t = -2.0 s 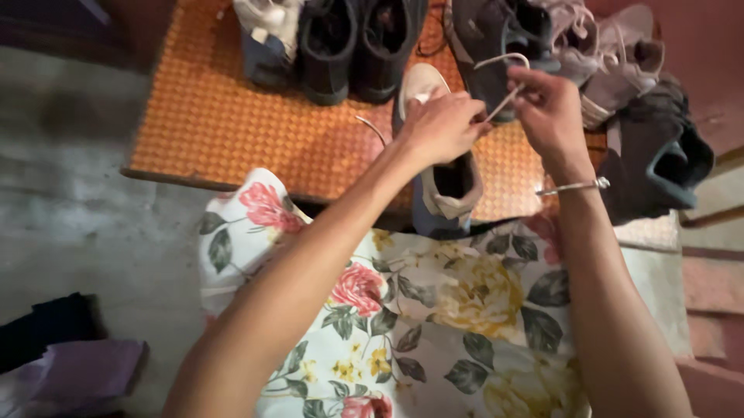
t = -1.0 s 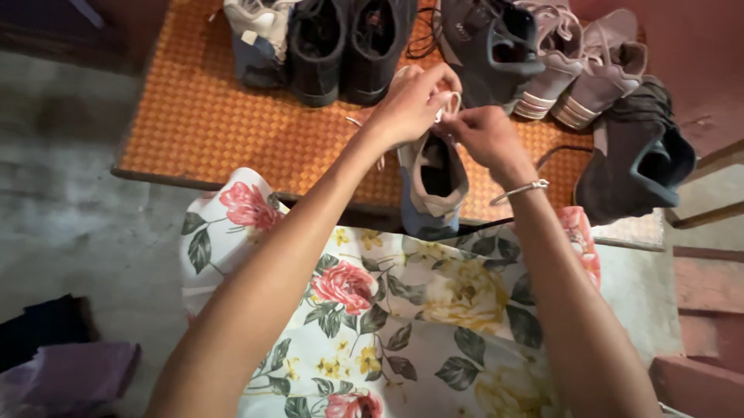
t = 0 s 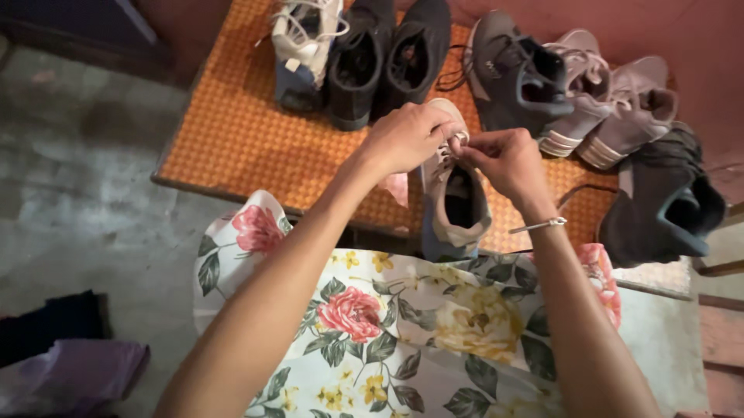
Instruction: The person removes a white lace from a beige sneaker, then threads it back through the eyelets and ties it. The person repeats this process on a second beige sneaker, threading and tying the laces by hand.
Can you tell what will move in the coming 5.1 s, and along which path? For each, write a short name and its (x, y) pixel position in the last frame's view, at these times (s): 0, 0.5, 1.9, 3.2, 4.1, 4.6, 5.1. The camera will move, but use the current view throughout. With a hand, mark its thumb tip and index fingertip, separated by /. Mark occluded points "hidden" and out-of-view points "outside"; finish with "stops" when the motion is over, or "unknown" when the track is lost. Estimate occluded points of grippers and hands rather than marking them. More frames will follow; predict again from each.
white shoelace: (451, 144) (478, 134) (471, 124) (468, 140) (470, 136) (471, 138) (459, 150)
left hand: (456, 131)/(450, 140) (471, 130)/(471, 125) (471, 131)/(466, 125) (468, 129)/(466, 133) (458, 128)/(453, 135) (459, 124)/(453, 120) (434, 132)/(425, 118)
right hand: (463, 151)/(464, 146) (479, 130)/(475, 142) (482, 124)/(481, 127) (467, 152)/(473, 146) (493, 130)/(480, 131) (491, 139)/(480, 141) (493, 149)/(485, 164)

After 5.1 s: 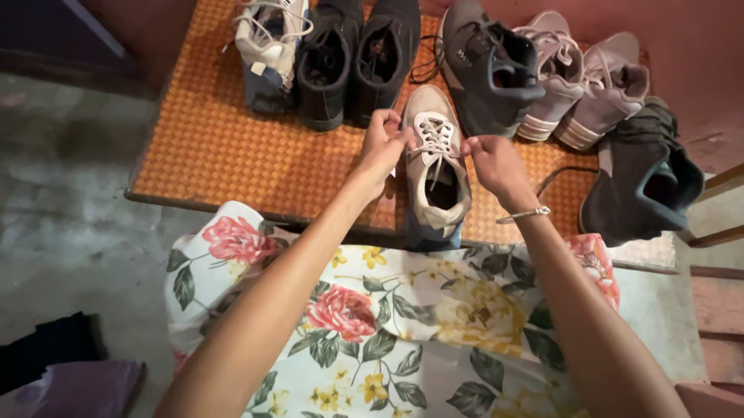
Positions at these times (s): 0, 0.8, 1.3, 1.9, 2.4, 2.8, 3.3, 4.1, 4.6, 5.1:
beige and blue sneaker: (436, 167) (444, 167) (446, 171) outside outside (232, 1) (284, 10) stops
beige and blue sneaker: (271, 50) (271, 50) (271, 50) (271, 50) (271, 50) (271, 50) (314, 27) (462, 1) (483, 133) (490, 145)
white shoelace: (437, 145) (446, 128) (449, 129) outside outside outside outside stops
white shoelace: (273, 22) (273, 22) (273, 22) (273, 22) (273, 22) (273, 22) (309, 10) (410, 24) (459, 133) (485, 112)
left hand: (411, 129)/(402, 116) (444, 162)/(454, 112) (454, 156)/(462, 146) (230, 57)/(254, 15) (195, 17)/outside (229, 8)/outside (310, 92)/(314, 49) (404, 112)/(400, 96) (466, 193)/(473, 176) (515, 179)/(508, 157)
right hand: (472, 141)/(465, 156) (470, 130)/(470, 122) (477, 124)/(487, 112) (490, 78)/(494, 79) (425, 96)/(429, 93) (422, 96)/(424, 89) (417, 100)/(417, 97) (502, 77)/(498, 76) (551, 91)/(551, 84) (536, 129)/(533, 123)

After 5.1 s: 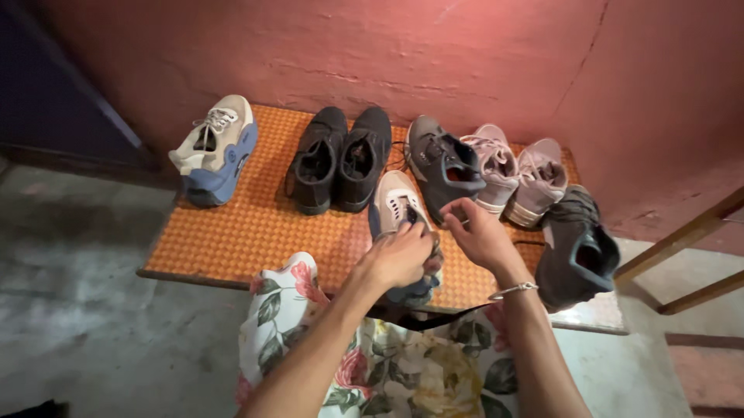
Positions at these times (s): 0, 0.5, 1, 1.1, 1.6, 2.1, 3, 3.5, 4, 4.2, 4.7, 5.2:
beige and blue sneaker: (403, 236) (400, 247) (400, 247) (400, 247) (400, 247) (407, 244) (410, 247) (416, 238) (396, 250) (391, 252) (396, 257) (396, 256)
white shoelace: (394, 211) (411, 193) (461, 196) (454, 176) (411, 175) (499, 240) (448, 193) (458, 234) (462, 239) (469, 241) stops
left hand: (436, 262)/(430, 242) (403, 203)/(403, 193) (387, 195)/(401, 202) (368, 178)/(384, 190) (199, 149)/(226, 145) (410, 204)/(425, 188) (415, 180)/(407, 179) (419, 207)/(398, 186) (394, 218)/(392, 208) stops
right hand: (450, 217)/(449, 212) (459, 181)/(446, 192) (546, 178)/(533, 172) (554, 175)/(538, 185) (655, 205)/(636, 217) (528, 214)/(531, 199) (445, 183)/(456, 183) (436, 182)/(441, 182) (412, 216)/(415, 209) (402, 220)/(409, 217) stops

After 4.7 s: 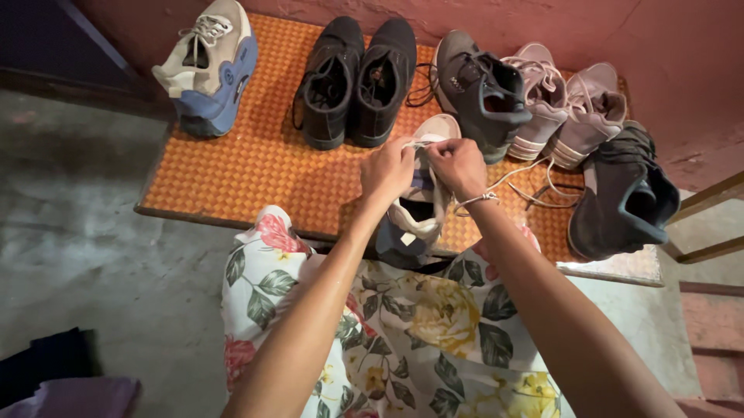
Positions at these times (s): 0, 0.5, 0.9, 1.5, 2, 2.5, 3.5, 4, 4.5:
white shoelace: (494, 186) (494, 185) (498, 181) (419, 140) (396, 156) (393, 151) (378, 110) (356, 136) (349, 143)
left hand: (408, 145)/(413, 139) (414, 148)/(417, 139) (422, 138)/(419, 135) (360, 50)/(361, 45) (296, 87)/(309, 64) (412, 135)/(413, 132) (347, 86)/(345, 84) (419, 139)/(419, 135) (405, 119)/(403, 121)
right hand: (430, 149)/(435, 152) (426, 152)/(431, 154) (428, 152)/(431, 151) (424, 172)/(438, 150) (431, 174)/(443, 149) (431, 171)/(442, 146) stops

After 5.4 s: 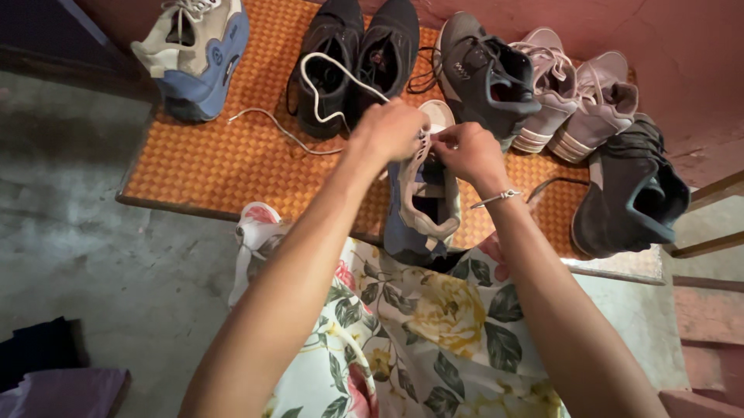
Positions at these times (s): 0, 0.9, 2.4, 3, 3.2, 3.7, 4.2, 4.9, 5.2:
white shoelace: (343, 84) (345, 86) (351, 83) (350, 77) (353, 76) (356, 78) (461, 132) (520, 155) (518, 189)
left hand: (411, 135)/(417, 128) (443, 142)/(439, 136) (443, 139)/(440, 134) (440, 138)/(435, 134) (438, 141)/(434, 139) (439, 163)/(427, 125) (419, 151)/(408, 109) (420, 154)/(421, 121) (422, 155)/(422, 129)
right hand: (434, 145)/(438, 139) (448, 153)/(447, 156) (471, 158)/(460, 154) (465, 142)/(453, 153) (452, 146)/(454, 145) (466, 134)/(462, 151) (605, 134)/(588, 139) outside/(721, 186) (742, 179)/(725, 178)

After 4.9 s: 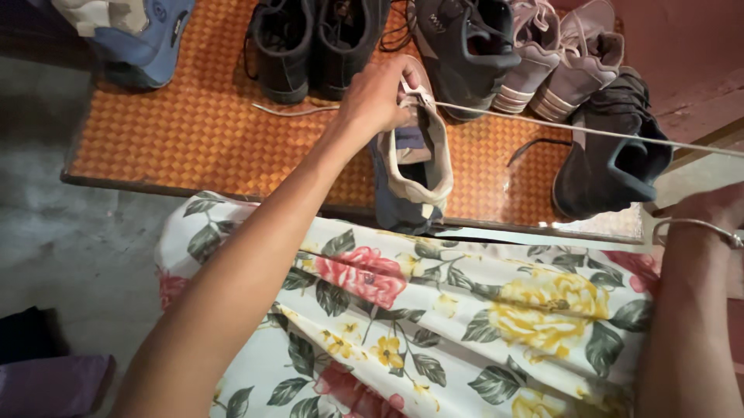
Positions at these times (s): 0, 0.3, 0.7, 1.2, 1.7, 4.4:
beige and blue sneaker: (412, 145) (411, 146) (413, 138) (381, 135) (392, 145) (402, 149)
white shoelace: (511, 117) (510, 153) (506, 150) (451, 128) (421, 128) (291, 126)
left hand: (408, 117)/(407, 80) (410, 118)/(408, 90) (406, 103)/(400, 80) (368, 95)/(368, 83) (382, 97)/(381, 93) (265, 12)/(270, 13)
right hand: outside/(716, 140) (740, 130)/(723, 130) (583, 52)/(571, 62) (427, 66)/(422, 68) (398, 96)/(405, 91) (411, 138)/(417, 103)

